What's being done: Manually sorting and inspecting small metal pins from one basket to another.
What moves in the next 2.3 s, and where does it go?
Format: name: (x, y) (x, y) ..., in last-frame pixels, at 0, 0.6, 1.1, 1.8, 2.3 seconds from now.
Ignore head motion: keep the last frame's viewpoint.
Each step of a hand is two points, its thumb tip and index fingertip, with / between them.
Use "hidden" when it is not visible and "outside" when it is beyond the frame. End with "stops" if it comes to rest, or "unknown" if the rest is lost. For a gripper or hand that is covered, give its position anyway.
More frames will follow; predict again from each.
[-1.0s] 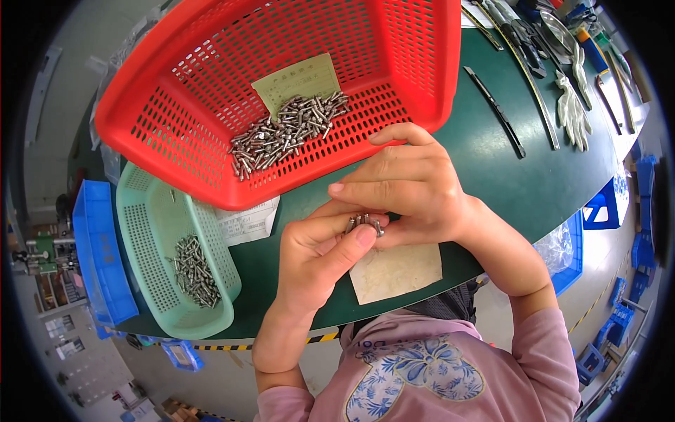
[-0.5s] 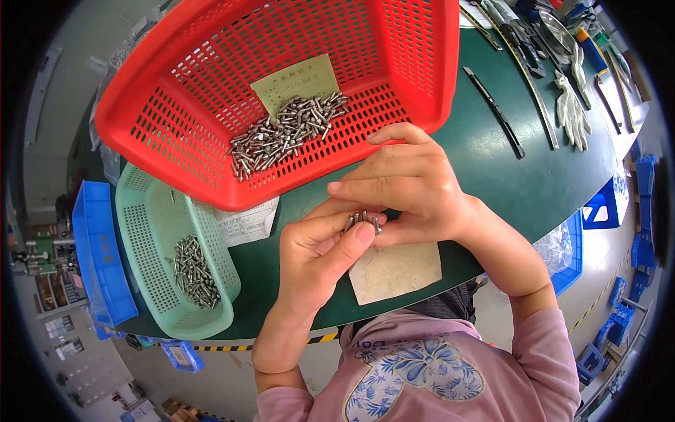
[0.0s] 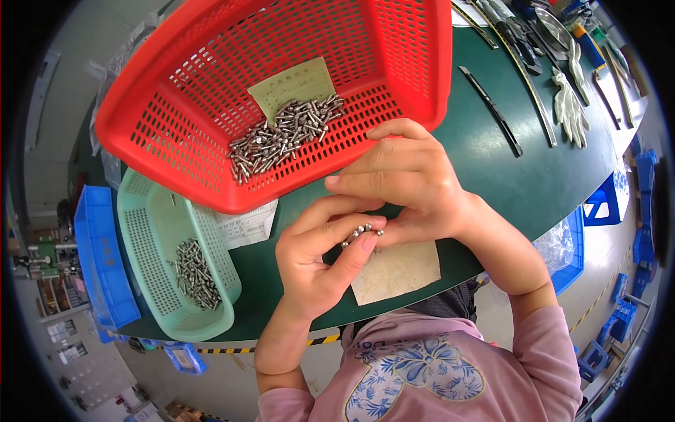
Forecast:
bunch of small metal pins: (362, 232) (384, 256) (381, 243) (184, 280) hidden
left hand: (371, 234)/(379, 219) (373, 236)/(388, 225) (371, 226)/(379, 215) (186, 278)/(180, 275) (164, 312)/(177, 316)
right hand: (354, 230)/(336, 182) (360, 215)/(333, 177) (365, 207)/(335, 172) (368, 171)/(348, 149) (388, 128)/(390, 146)

